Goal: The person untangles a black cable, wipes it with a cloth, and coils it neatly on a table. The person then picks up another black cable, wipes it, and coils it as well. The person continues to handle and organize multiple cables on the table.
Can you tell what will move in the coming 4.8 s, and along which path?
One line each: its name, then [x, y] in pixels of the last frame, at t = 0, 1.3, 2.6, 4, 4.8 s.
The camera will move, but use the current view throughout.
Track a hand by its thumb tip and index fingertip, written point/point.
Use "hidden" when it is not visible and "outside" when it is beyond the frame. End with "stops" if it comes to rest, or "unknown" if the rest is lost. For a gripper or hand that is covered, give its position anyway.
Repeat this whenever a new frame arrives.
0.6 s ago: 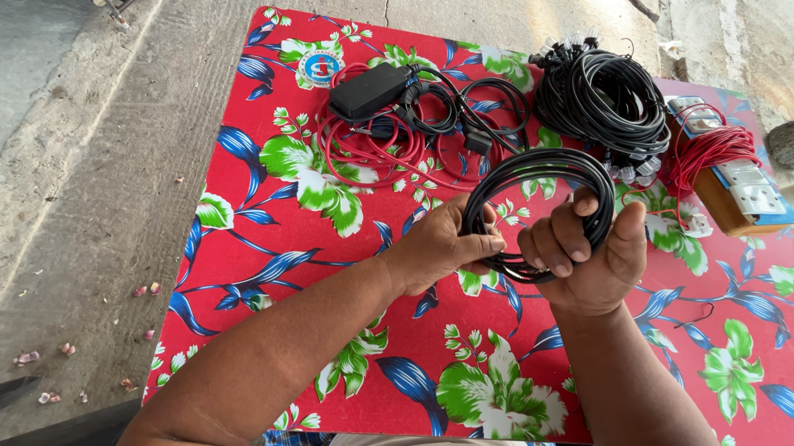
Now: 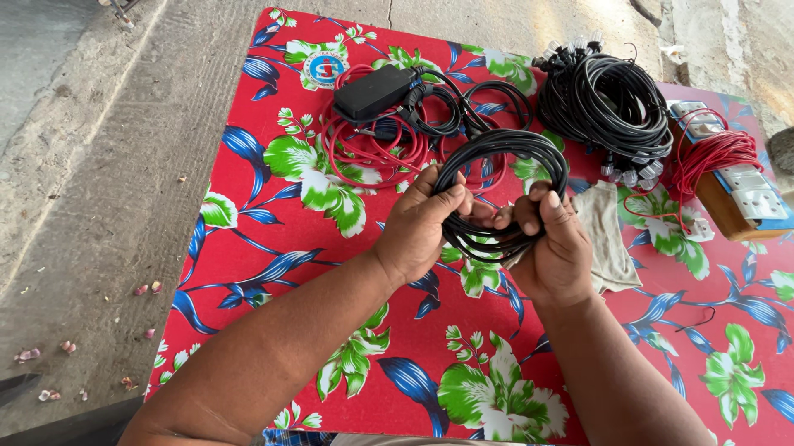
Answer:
coiled black cable with metal plugs: [500, 196] [478, 203] [461, 256] [456, 264] [443, 259]
left hand: [458, 188]/[459, 187] [452, 172]/[458, 172] [465, 215]/[478, 184] [442, 225]/[440, 214] [433, 208]/[430, 202]
right hand: [556, 197]/[536, 196] [507, 194]/[503, 214] [495, 202]/[479, 195] [480, 243]/[474, 209] [502, 316]/[513, 280]

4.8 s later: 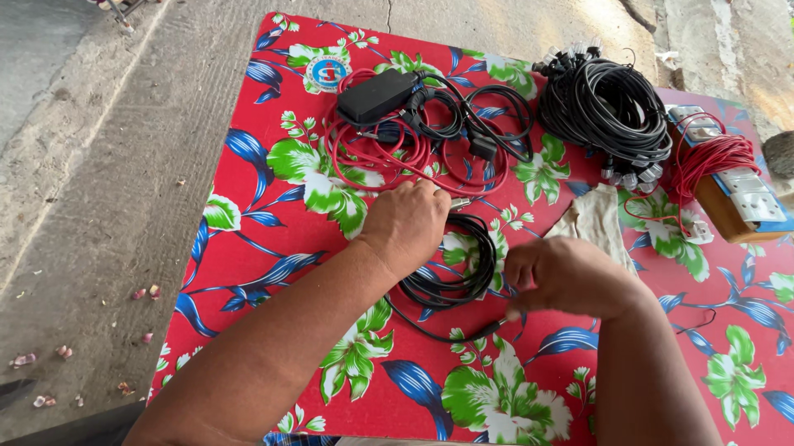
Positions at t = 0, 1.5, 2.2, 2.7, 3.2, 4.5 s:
right hand: [505, 319]/[515, 283] [521, 223]/[525, 213] [512, 216]/[519, 210] stops

